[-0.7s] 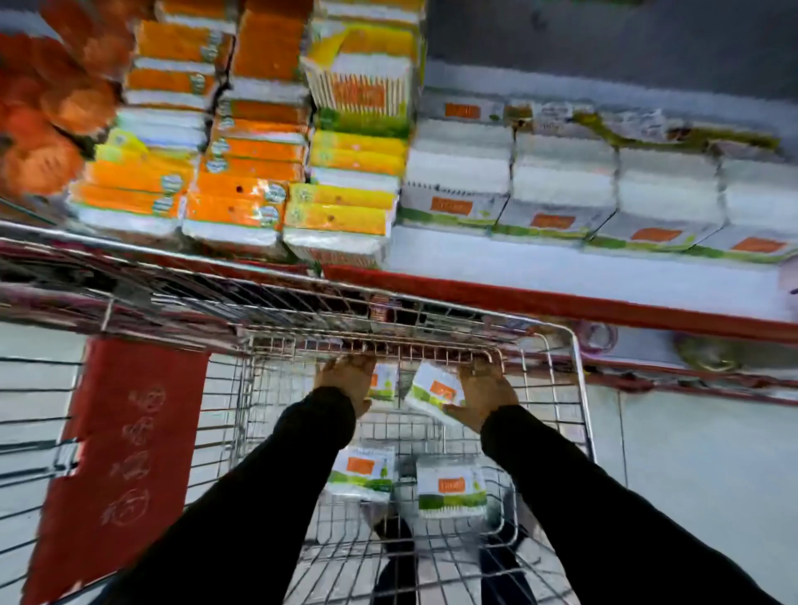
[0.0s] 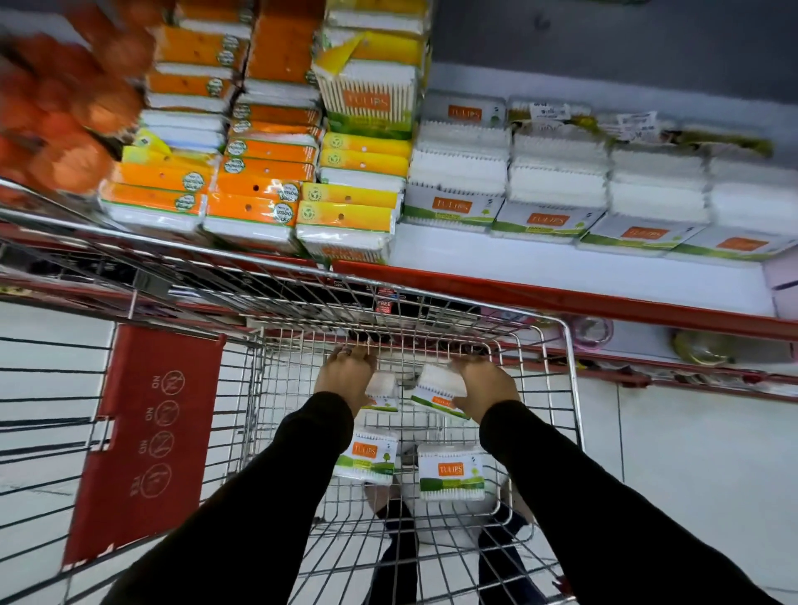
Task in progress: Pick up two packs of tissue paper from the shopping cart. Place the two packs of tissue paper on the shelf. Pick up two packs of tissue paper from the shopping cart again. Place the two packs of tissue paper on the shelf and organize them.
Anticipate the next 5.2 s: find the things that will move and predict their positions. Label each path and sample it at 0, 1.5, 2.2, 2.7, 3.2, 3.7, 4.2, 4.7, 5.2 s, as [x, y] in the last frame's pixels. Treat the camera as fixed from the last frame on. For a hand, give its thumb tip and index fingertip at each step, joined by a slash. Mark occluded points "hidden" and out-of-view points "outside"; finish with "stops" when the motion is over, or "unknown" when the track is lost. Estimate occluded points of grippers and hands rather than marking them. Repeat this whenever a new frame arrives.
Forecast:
white Tulips pack with orange and green label: [377, 392] [472, 244] [452, 238] stops
white Tulips pack with orange and green label: [440, 390] [551, 251] [569, 255] stops
white Tulips pack with orange and green label: [367, 457] [367, 457] [367, 457] [380, 469] [384, 437] [495, 420] [782, 304] [737, 267] [704, 267]
white Tulips pack with orange and green label: [450, 473] [450, 473] [450, 473] [444, 478] [457, 460] [633, 425] outside [792, 277] [764, 276]
left hand: [369, 398]/[366, 364] [444, 242]/[458, 206] [390, 422]/[393, 380] [370, 452]/[375, 417] [369, 450]/[373, 414] [464, 426]/[466, 377] [736, 310]/[765, 238] [702, 249]/[703, 223] [678, 268]/[690, 217]
right hand: [458, 400]/[453, 369] [620, 260]/[583, 220] [474, 435]/[465, 399] [458, 478]/[451, 444] [474, 474]/[467, 437] [664, 442]/[639, 391] outside outside outside

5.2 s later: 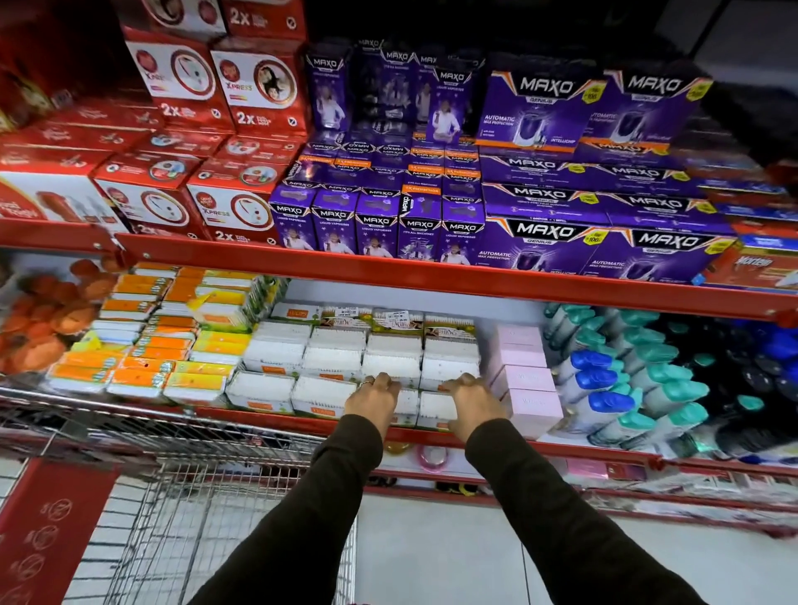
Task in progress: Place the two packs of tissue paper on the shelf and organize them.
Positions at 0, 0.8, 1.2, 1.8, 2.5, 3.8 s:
white Tulips pack with orange and green label: [322, 398] [322, 398] [322, 398] [323, 397] [325, 387] [310, 385]
white Tulips pack with orange and green label: [395, 405] [386, 400] [388, 393] [388, 393] [387, 392] [377, 390]
white Tulips pack with orange and green label: [439, 409] [449, 408] [450, 399] stops
left hand: [384, 406]/[394, 376] [364, 396]/[387, 413] [363, 395]/[384, 410] [298, 397]/[324, 412] [298, 383]/[321, 404] [272, 366]/[274, 362]
right hand: [453, 415]/[449, 383] [479, 401]/[452, 404] [486, 400]/[462, 409] [427, 397]/[410, 412] [419, 394]/[403, 411] [327, 382]/[333, 368]

